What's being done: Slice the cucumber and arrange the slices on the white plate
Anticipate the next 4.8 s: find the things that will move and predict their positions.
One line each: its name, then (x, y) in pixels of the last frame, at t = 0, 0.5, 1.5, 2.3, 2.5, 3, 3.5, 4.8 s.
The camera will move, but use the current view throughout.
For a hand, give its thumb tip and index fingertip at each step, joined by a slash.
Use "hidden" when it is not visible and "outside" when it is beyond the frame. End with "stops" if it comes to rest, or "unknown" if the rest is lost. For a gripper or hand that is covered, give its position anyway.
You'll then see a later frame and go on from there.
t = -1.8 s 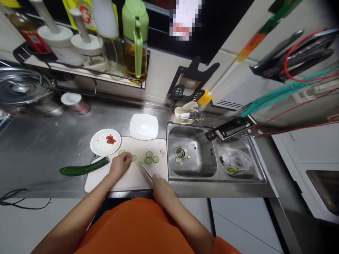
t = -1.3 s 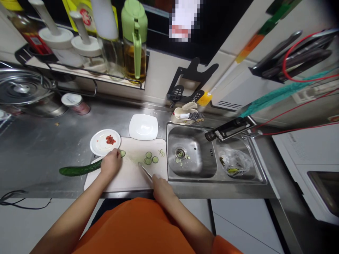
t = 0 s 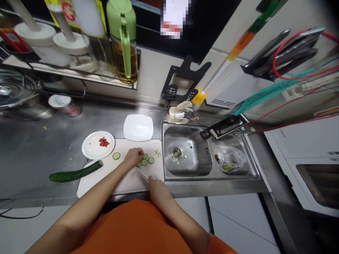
kitchen knife: (144, 174) (144, 174) (138, 167) (141, 171) (143, 173) stops
cucumber slice: (145, 156) (131, 159) (131, 158) (131, 158) (132, 159) (117, 155) stops
cucumber slice: (144, 162) (144, 162) (144, 162) (144, 162) (144, 162) (144, 162) (144, 162) (130, 160)
left hand: (142, 156)/(143, 156) (129, 157)/(131, 156) (129, 160)/(130, 158) (129, 161)/(129, 159) (128, 160)/(129, 160) (114, 156)/(114, 156) (134, 157)/(136, 154) (127, 162)/(129, 159)
right hand: (155, 186)/(150, 182) (156, 188)/(150, 182) (147, 179)/(144, 174) (152, 184)/(147, 179) (155, 186)/(150, 181) (155, 187)/(150, 181) (155, 187)/(151, 184) (155, 186)/(150, 181)

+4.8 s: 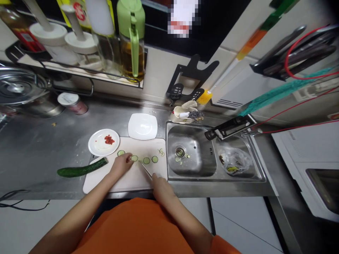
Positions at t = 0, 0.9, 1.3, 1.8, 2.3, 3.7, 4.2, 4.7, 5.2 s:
kitchen knife: (148, 171) (141, 166) (142, 168) (148, 173) (148, 173) (148, 173) (145, 167) (142, 165) (142, 165)
cucumber slice: (135, 158) (135, 158) (135, 157) (131, 155) (122, 153) stops
cucumber slice: (146, 160) (146, 160) (146, 160) (146, 160) (146, 160) (138, 156) stops
left hand: (131, 160)/(133, 157) (133, 160)/(133, 157) (133, 160)/(132, 158) (130, 157)/(128, 160) (119, 153)/(119, 153) (135, 155)/(136, 156) (134, 159)/(135, 155) stops
right hand: (159, 185)/(153, 179) (151, 178)/(147, 174) (153, 180)/(149, 176) (160, 185)/(154, 181) (160, 186)/(154, 181) (161, 186)/(155, 183) (155, 180)/(151, 176) (153, 177)/(149, 174) (152, 177)/(148, 173)

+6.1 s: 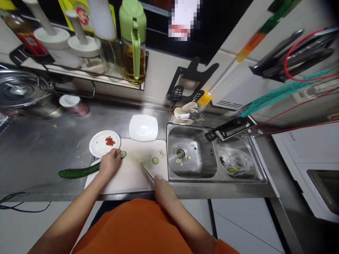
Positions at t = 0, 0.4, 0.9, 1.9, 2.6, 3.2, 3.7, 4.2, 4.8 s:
kitchen knife: (149, 173) (149, 173) (148, 175) (149, 174) (145, 168) (144, 166) (147, 169) (150, 173) (150, 174)
cucumber slice: (155, 161) (155, 161) (155, 160) (142, 157) (138, 157) (138, 157) (138, 157) (132, 156) (123, 154)
left hand: (120, 154)/(119, 154) (120, 154)/(120, 154) (152, 160)/(155, 158) (141, 157)/(141, 157) (137, 160)/(136, 158) (137, 159)/(136, 157) (136, 159)/(136, 157) (131, 157)/(130, 158) (120, 154)/(119, 154)
right hand: (161, 188)/(155, 182) (161, 187)/(155, 183) (159, 187)/(155, 184) (160, 186)/(155, 183) (155, 181)/(151, 177) (154, 178)/(150, 175) (158, 183)/(153, 178) (162, 188)/(156, 183) (162, 187)/(157, 183)

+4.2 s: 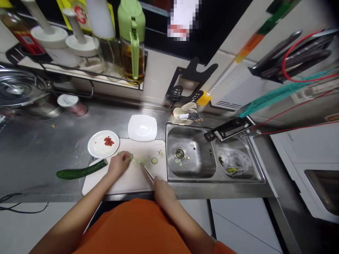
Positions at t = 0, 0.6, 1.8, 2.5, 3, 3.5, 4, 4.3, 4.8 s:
kitchen knife: (149, 174) (150, 175) (154, 174) (145, 167) (141, 162) (140, 162) (146, 172) (147, 174) (147, 176)
cucumber slice: (131, 156) (121, 154) (121, 154) (121, 154) (121, 154) (121, 154) (121, 154) hidden hidden
cucumber slice: (154, 161) (154, 161) (153, 160) (136, 157) (137, 156) (136, 156) (138, 157) (131, 155) (122, 154)
left hand: (129, 157)/(129, 158) (118, 154)/(118, 154) (152, 159)/(151, 159) (135, 159)/(136, 156) (135, 159)/(136, 155) (135, 159)/(136, 156) (136, 158)/(135, 159) (131, 155)/(129, 156) (119, 154)/(119, 154)
right hand: (161, 188)/(155, 183) (161, 187)/(155, 183) (160, 187)/(155, 184) (158, 182)/(153, 178) (154, 177)/(150, 174) (152, 177)/(148, 173) (159, 185)/(154, 180) stops

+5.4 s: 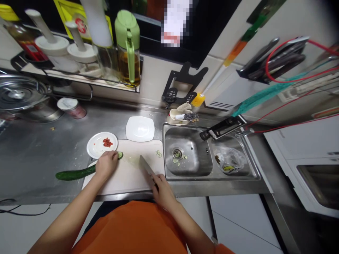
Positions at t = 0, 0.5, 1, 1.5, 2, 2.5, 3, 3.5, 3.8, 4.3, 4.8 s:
kitchen knife: (148, 168) (161, 159) (162, 158) (164, 167) stops
square white plate: (140, 129) (140, 129) (140, 129) (140, 129) (141, 134) (141, 150) (139, 150) stops
cucumber slice: (120, 155) (120, 155) (120, 155) (120, 155) (120, 155) (120, 155) (120, 155) (121, 154) (121, 154) (122, 156) (136, 155)
left hand: (117, 154)/(117, 154) (115, 157)/(117, 156) (118, 147)/(119, 144) (128, 136)/(127, 135) (127, 143)/(127, 143) (127, 162)/(127, 162) (127, 162)/(126, 162) (119, 154)/(118, 153) (119, 154)/(119, 152) (120, 155)/(121, 156) (132, 150)/(132, 152)
right hand: (156, 186)/(151, 173) (158, 178)/(158, 166) (156, 174)/(157, 165) (156, 138)/(155, 136) (158, 144)/(154, 142) (158, 161)/(157, 157) (155, 162)/(158, 157) (155, 163)/(158, 156) (155, 163)/(158, 157) (146, 159)/(146, 151) (138, 153)/(136, 154)

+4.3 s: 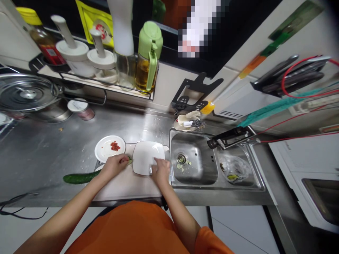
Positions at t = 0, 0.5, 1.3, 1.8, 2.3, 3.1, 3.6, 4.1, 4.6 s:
cucumber slice: (130, 162) (144, 162) (149, 152) (150, 148) stops
left hand: (128, 161)/(128, 162) (141, 156)/(139, 158) (148, 148)/(148, 148) (148, 143)/(149, 143) (148, 143)/(148, 143) (146, 141)/(146, 141) (122, 159)/(121, 158) (125, 160)/(122, 161) (126, 160)/(126, 161)
right hand: (154, 166)/(154, 158) (146, 160)/(144, 160) (152, 153)/(151, 153) (154, 148)/(153, 148) (152, 149)/(151, 149) (151, 154)/(150, 152) (151, 168)/(149, 167) (147, 171)/(146, 170) (146, 170)/(144, 168)

